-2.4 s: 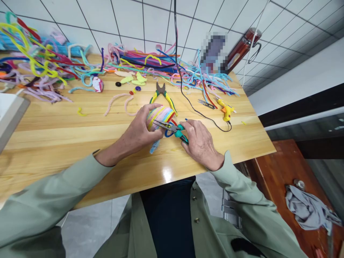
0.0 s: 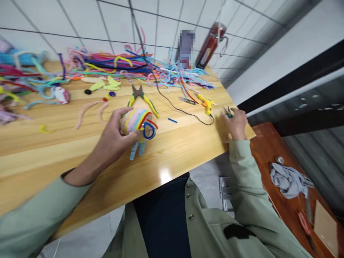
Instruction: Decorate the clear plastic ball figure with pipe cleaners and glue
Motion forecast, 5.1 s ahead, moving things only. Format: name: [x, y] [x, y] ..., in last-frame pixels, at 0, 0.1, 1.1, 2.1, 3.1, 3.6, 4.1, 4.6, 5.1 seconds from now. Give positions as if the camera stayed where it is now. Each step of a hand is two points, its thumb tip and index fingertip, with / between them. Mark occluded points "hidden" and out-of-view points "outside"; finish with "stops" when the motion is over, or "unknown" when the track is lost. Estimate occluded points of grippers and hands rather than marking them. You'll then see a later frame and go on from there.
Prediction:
clear plastic ball figure wrapped in colorful pipe cleaners: [138, 123] [137, 122] [142, 130] [138, 127] [133, 121] [138, 128] [138, 127] [135, 115] [131, 104]
yellow hot glue gun: [207, 103] [207, 103] [207, 103] [207, 103] [207, 103] [207, 103] [206, 102] [194, 50] [165, 88]
left hand: [139, 130]/[132, 110] [141, 131]/[134, 110] [145, 141]/[145, 117] [142, 133]/[137, 117] [133, 126]/[127, 111] [139, 134]/[134, 114] [138, 135]/[131, 113] [136, 123]/[127, 104] [134, 114]/[124, 94]
right hand: [219, 115]/[224, 111] [201, 115]/[202, 108] [149, 136]/[151, 128] [140, 127]/[139, 117] [137, 136]/[131, 126] [204, 104]/[203, 103] [206, 102]/[208, 107] [188, 73]/[190, 68] [162, 98]/[164, 103]

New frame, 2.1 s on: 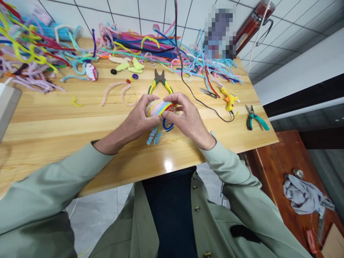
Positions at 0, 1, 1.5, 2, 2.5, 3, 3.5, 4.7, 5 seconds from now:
clear plastic ball figure wrapped in colorful pipe cleaners: [160, 112] [157, 105] [159, 113] [159, 113] [158, 100] [155, 88] [157, 90] stops
yellow hot glue gun: [230, 98] [230, 98] [230, 98] [230, 97] [237, 29] [194, 74] [194, 86] [189, 91] [188, 92]
left hand: [163, 118]/[159, 102] [156, 109]/[151, 95] [159, 120]/[157, 99] [158, 120]/[154, 97] [157, 108]/[151, 88] [157, 99]/[150, 76] [159, 99]/[151, 77] [161, 102]/[152, 78] [161, 102]/[152, 77]
right hand: [162, 112]/[162, 102] [159, 120]/[154, 109] [230, 97]/[229, 97] [229, 98]/[231, 103] [225, 58]/[225, 53] [189, 84]/[188, 91] [188, 95]/[183, 97] [187, 98]/[190, 98] [185, 100]/[188, 102]

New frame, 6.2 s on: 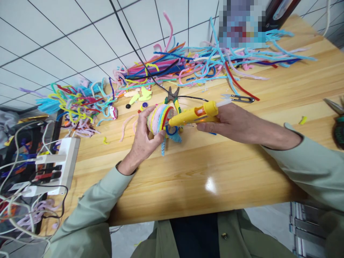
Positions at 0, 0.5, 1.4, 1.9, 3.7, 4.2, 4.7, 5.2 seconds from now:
clear plastic ball figure wrapped in colorful pipe cleaners: [162, 120] [162, 120] [162, 120] [162, 120] [161, 122] [164, 127] [165, 127] [167, 128]
yellow hot glue gun: [197, 114] [198, 112] [197, 115] [197, 115] [247, 91] [296, 87] [280, 90] [280, 90]
right hand: [190, 128]/[196, 126] [192, 124]/[195, 125] [191, 126]/[196, 127] [191, 126]/[196, 128] [252, 108]/[236, 106] [297, 89]/[300, 97] [239, 101]/[236, 96] [237, 97]/[241, 90]

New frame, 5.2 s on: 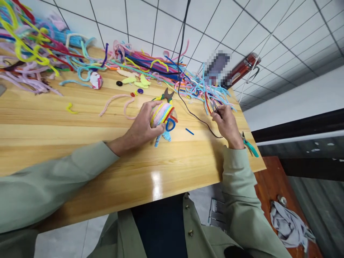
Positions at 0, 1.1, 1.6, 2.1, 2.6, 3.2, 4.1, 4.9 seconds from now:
clear plastic ball figure wrapped in colorful pipe cleaners: [164, 117] [164, 116] [163, 116] [163, 116] [163, 116] [164, 116] [163, 115] [162, 107]
small black thread snips: [217, 111] [177, 126] [177, 126] [177, 126] [177, 126] [178, 126] [178, 126] [196, 109]
left hand: [162, 126]/[162, 103] [164, 126]/[162, 103] [163, 126]/[162, 103] [163, 126]/[162, 103] [164, 125]/[162, 102] [165, 125]/[162, 103] [165, 124]/[161, 102] [156, 98]/[154, 103]
right hand: [210, 114]/[212, 110] [175, 130]/[175, 129] [174, 129]/[175, 129] [174, 129]/[175, 129] [174, 129]/[175, 129] [174, 129]/[176, 128] [174, 129]/[176, 128] [195, 109]/[194, 114]

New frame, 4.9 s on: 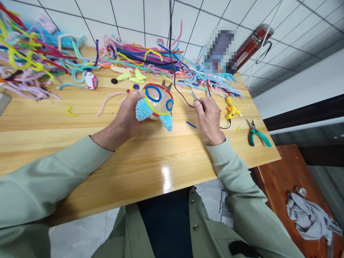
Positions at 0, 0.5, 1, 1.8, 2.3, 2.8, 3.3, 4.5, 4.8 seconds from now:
clear plastic ball figure wrapped in colorful pipe cleaners: [157, 101] [164, 120] [163, 123] [167, 119] [167, 119] [167, 119] [163, 118] [163, 114] [161, 114]
small black thread snips: [196, 100] [196, 103] [199, 106] [199, 106] [199, 106] [199, 106] hidden [192, 112] [185, 123]
left hand: [149, 92]/[148, 98] [161, 106]/[157, 115] [158, 111]/[162, 116] [163, 117]/[168, 106] [163, 118]/[168, 108] [163, 118]/[168, 108] [164, 117]/[165, 103] [162, 123]/[167, 100] [163, 123]/[166, 102]
right hand: [195, 100]/[194, 105] [196, 102]/[197, 99] [164, 141]/[170, 109] [162, 134]/[168, 106] [162, 134]/[168, 108] [162, 135]/[168, 107] [186, 113]/[187, 97] [188, 114]/[189, 115] [184, 125]/[182, 123]

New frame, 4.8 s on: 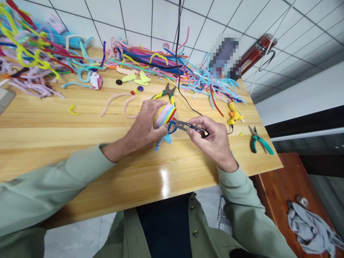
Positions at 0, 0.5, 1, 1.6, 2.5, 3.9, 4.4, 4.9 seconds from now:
clear plastic ball figure wrapped in colorful pipe cleaners: [165, 117] [166, 117] [165, 117] [165, 117] [166, 118] [170, 120] [168, 126] [172, 129]
small black thread snips: [189, 127] [187, 127] [185, 128] [183, 127] [191, 121] [227, 139] [225, 134] [218, 111]
left hand: [166, 126]/[170, 105] [167, 126]/[169, 105] [169, 125]/[169, 105] [164, 125]/[169, 105] [166, 124]/[170, 105] [168, 110]/[168, 114] [166, 118]/[171, 111] [169, 125]/[175, 114]
right hand: [187, 129]/[186, 127] [184, 130]/[183, 129] [184, 130]/[183, 129] [180, 130]/[182, 128] [190, 122]/[192, 122] [228, 138]/[226, 138] [226, 131]/[223, 133] [216, 113]/[215, 110]

